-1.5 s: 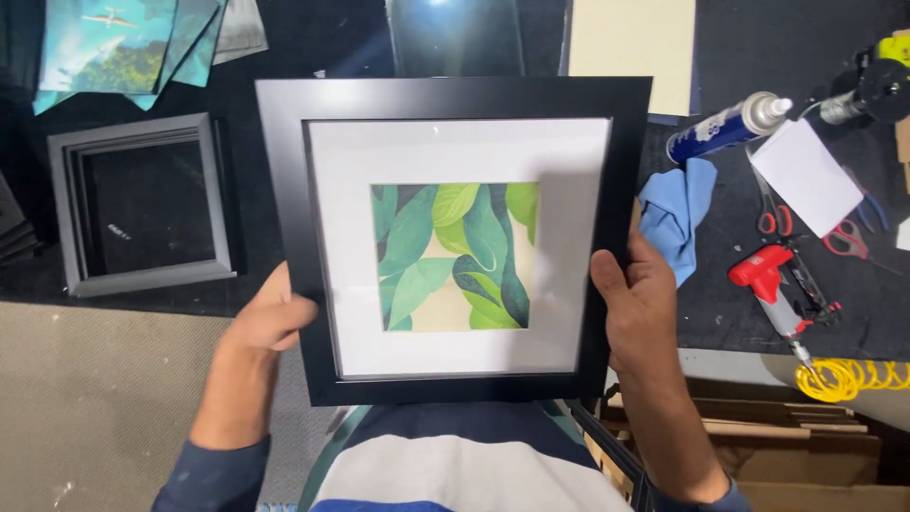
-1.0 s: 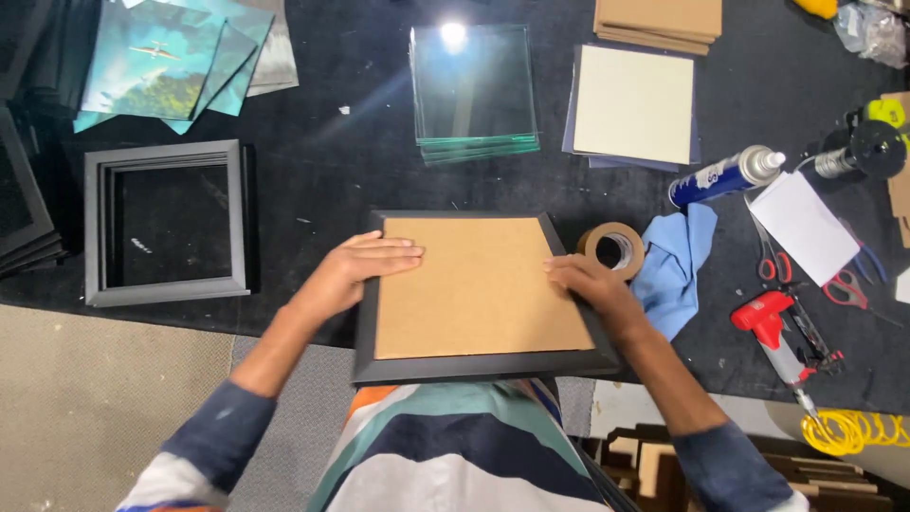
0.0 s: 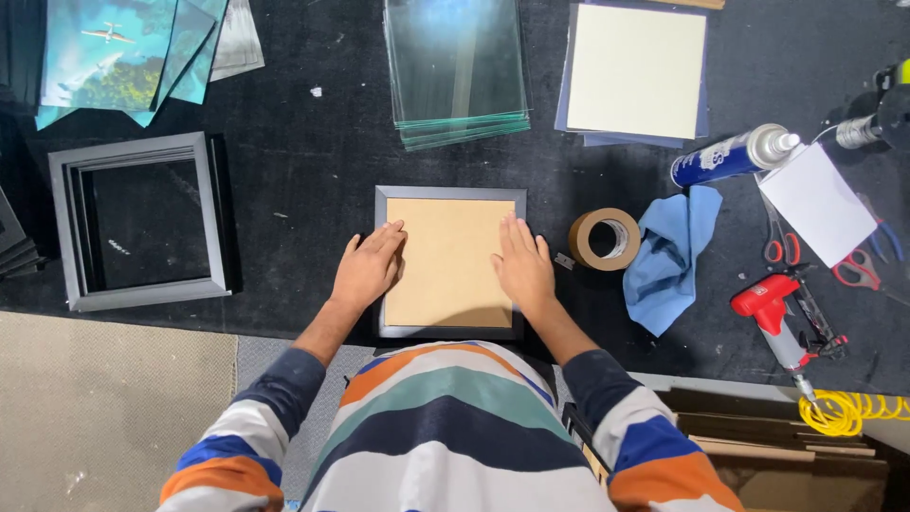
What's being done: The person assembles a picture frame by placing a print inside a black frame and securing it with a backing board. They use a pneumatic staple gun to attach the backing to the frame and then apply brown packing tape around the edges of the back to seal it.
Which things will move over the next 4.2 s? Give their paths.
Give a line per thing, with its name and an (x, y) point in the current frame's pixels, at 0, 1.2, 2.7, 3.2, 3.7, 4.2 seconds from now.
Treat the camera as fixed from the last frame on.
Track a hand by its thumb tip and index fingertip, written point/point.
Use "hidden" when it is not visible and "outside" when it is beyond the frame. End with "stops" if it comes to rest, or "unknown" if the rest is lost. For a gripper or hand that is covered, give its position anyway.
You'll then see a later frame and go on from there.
black picture frame with leaf print and brown backing: (449, 263) (442, 256) (430, 264) (446, 265) (439, 263) (444, 250)
red pneumatic staple gun: (779, 317) (805, 292) (363, 192) (365, 204) (365, 265) (355, 330)
left hand: (395, 259)/(408, 234) (385, 300)/(357, 270) (384, 239)/(366, 198) (387, 235)/(378, 195) (366, 239)/(385, 203) (374, 237)/(385, 202)
right hand: (496, 255)/(501, 221) (809, 299)/(805, 297) (418, 205)/(425, 193) (422, 220)/(424, 203) (425, 278)/(414, 243) (420, 334)/(401, 303)

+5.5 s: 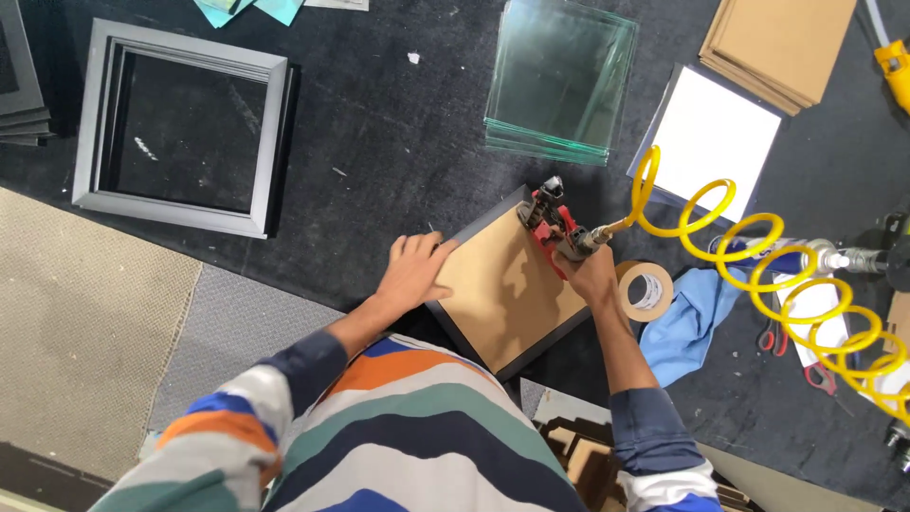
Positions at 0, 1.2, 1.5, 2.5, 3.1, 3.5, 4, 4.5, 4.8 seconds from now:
black picture frame with leaf print and brown backing: (512, 287) (505, 278) (504, 281) (506, 267) (476, 256) (495, 276) (498, 277) (500, 268) (500, 266)
red pneumatic staple gun: (559, 228) (543, 207) (499, 241) (499, 303) (565, 270) (546, 218) (544, 209) (550, 197) (548, 197)
left hand: (453, 292)/(454, 241) (468, 221)/(487, 203) (463, 213)/(488, 213) (501, 225)/(530, 185) (429, 239)/(415, 187) (434, 241)/(422, 232) (465, 232)/(465, 209) (469, 224)/(477, 194) (471, 225)/(480, 194)
right hand: (556, 247)/(566, 240) (539, 243)/(543, 222) (501, 274)/(512, 264) (477, 314)/(495, 304) (551, 283)/(557, 266) (536, 242)/(547, 226) (541, 233)/(550, 222) (546, 228)/(551, 209) (549, 231)/(550, 210)

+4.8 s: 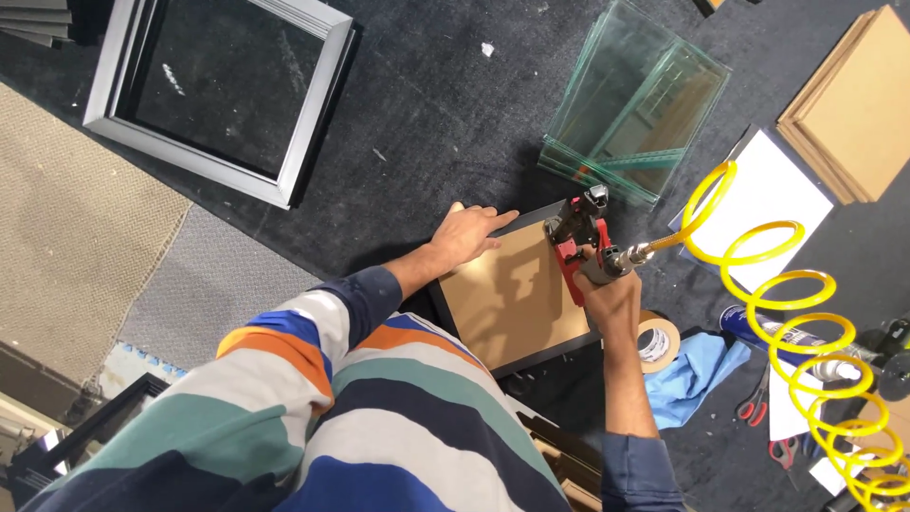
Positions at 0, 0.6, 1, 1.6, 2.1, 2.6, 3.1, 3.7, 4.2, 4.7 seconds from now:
black picture frame with leaf print and brown backing: (515, 292) (506, 295) (506, 294) (512, 293) (508, 289) (508, 290) (514, 290) (480, 267) (508, 307) (509, 314)
red pneumatic staple gun: (584, 240) (523, 276) (523, 273) (478, 279) (456, 288) (450, 293) (534, 377) (590, 394) (567, 294) (557, 268)
left hand: (496, 243)/(513, 213) (492, 224)/(512, 219) (487, 221)/(509, 219) (485, 227)/(499, 222) (482, 220)/(518, 215) (487, 220)/(518, 216) (559, 224)/(573, 219) (473, 224)/(484, 181) (460, 272)/(447, 256) (464, 275)/(484, 234)
right hand: (576, 276)/(582, 253) (520, 297)/(531, 286) (514, 292)/(530, 292) (487, 304)/(498, 313) (461, 318)/(477, 321) (457, 322)/(472, 323) (501, 364)/(524, 354) (560, 384)/(571, 364) (556, 293)/(566, 290) (558, 283)/(573, 279)

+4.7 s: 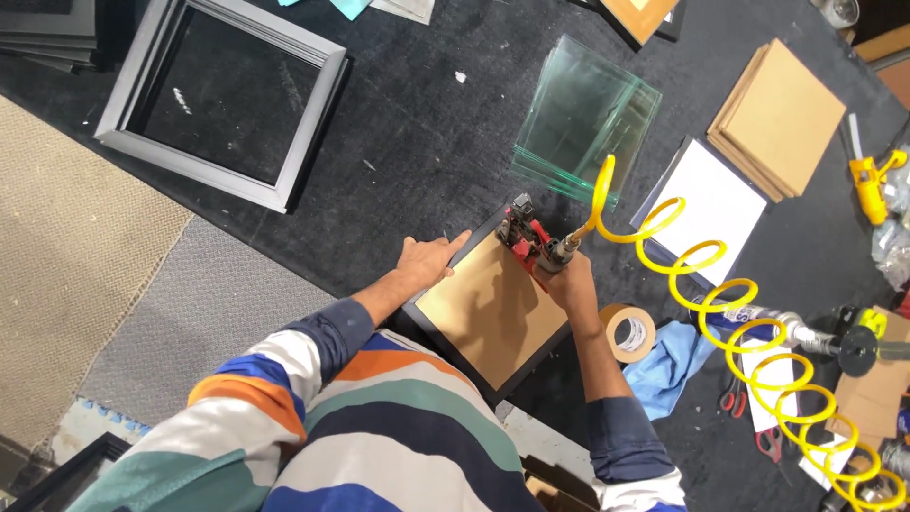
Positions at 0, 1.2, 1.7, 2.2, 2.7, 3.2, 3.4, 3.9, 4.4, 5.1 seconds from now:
black picture frame with leaf print and brown backing: (493, 306) (501, 304) (497, 294) (497, 291) (498, 298) (464, 294) (451, 288) (431, 276) (455, 291) (452, 286)
red pneumatic staple gun: (533, 238) (486, 264) (437, 306) (467, 334) (665, 469) (681, 442) (698, 452) (703, 460) stops
roll of brown packing tape: (627, 333) (627, 333) (627, 333) (627, 333) (627, 333) (627, 333) (627, 333) (625, 334) (597, 406) (571, 413)
left hand: (449, 271)/(465, 233) (449, 258)/(460, 244) (450, 258)/(466, 240) (449, 256)/(468, 232) (442, 299)/(442, 275) (411, 323)/(383, 315) (398, 314)/(368, 321) (379, 293)/(346, 321) (502, 291)/(493, 289) (436, 364)/(486, 344)
right hand: (536, 268)/(549, 265) (491, 307)/(503, 293) (453, 344)/(457, 328) (462, 366)/(473, 357) (654, 456)/(666, 454) (685, 438)/(663, 428) (685, 445)/(658, 440) (636, 348)/(628, 365) (612, 414)/(619, 411) (576, 424)/(591, 415)

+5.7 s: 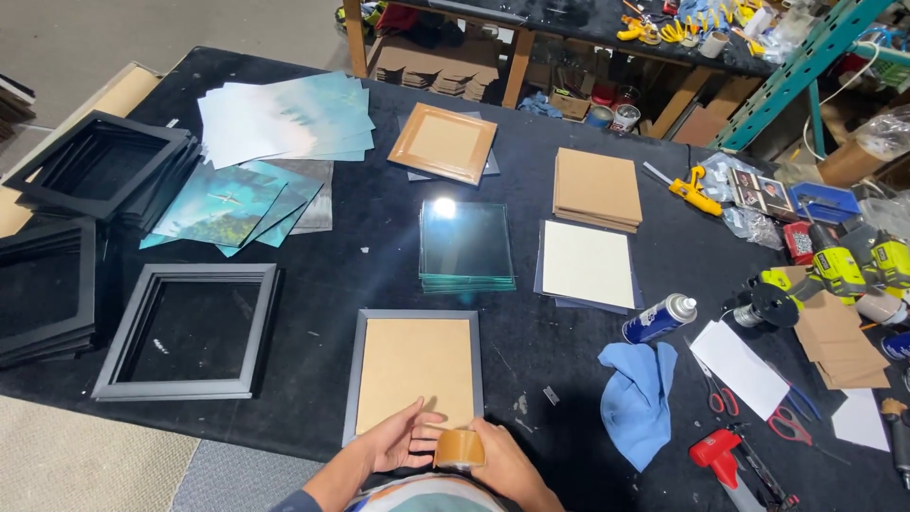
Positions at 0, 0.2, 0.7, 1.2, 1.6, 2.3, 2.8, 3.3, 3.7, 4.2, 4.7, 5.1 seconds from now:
roll of brown packing tape: (459, 449) (439, 444) (421, 453) (507, 435) (560, 429) (564, 424) (558, 423) (552, 421) (550, 419) (555, 420) stops
small razor blade: (550, 395) (550, 395) (550, 395) (550, 395) (550, 395) (550, 395) (550, 395) (550, 395) (550, 395) (550, 395) (550, 395) (526, 396)
left hand: (425, 396)/(446, 422) (416, 405)/(428, 416) (387, 431)/(398, 419) (369, 414)/(371, 379) (354, 418)/(352, 372) (353, 424)/(354, 374) (350, 426)/(362, 383) (348, 430)/(355, 393) (390, 455)/(393, 397) (408, 465)/(421, 425) (327, 465)/(359, 429) (317, 460)/(353, 434)
right hand: (462, 461)/(469, 445) (452, 458)/(459, 442) (444, 470)/(437, 439) (478, 442)/(495, 417) (525, 438)/(548, 426) (521, 431)/(544, 419) (523, 431)/(538, 423) (534, 416)/(531, 422) (530, 415)/(528, 421) (523, 418)/(531, 421) (550, 381)/(563, 376) (557, 397)/(558, 390)

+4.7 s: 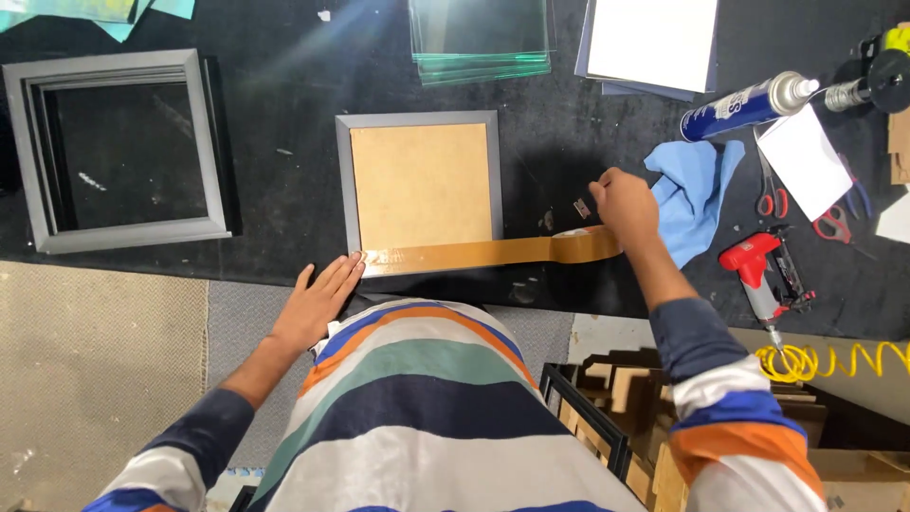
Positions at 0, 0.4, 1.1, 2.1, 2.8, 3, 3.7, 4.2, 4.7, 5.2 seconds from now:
black picture frame with leaf print and brown backing: (422, 192) (422, 192) (422, 192) (423, 189) (425, 192) (423, 189) (429, 195) (425, 207) (458, 193) (457, 192)
roll of brown packing tape: (586, 245) (586, 245) (586, 245) (586, 245) (586, 245) (586, 245) (593, 260) (626, 309) (581, 317) (564, 316)
small razor blade: (582, 208) (554, 215) (504, 227) (495, 242) (606, 211) (643, 201) (653, 201) stops
left hand: (338, 304)/(365, 268) (326, 299)/(359, 271) (347, 250)/(348, 251) (442, 268)/(478, 248) (451, 271)/(483, 251) (476, 277)/(498, 246) (506, 295)/(499, 248) (484, 292)/(481, 255) (438, 284)/(445, 256) (475, 284)/(477, 276)
right hand: (582, 197)/(598, 190) (584, 211)/(586, 202) (505, 235)/(497, 218) (492, 247)/(493, 237) (578, 268)/(579, 256) (641, 209)/(641, 196) (571, 275)/(548, 252) (620, 310)/(580, 264) (572, 318)/(532, 294) (546, 313)/(513, 289)

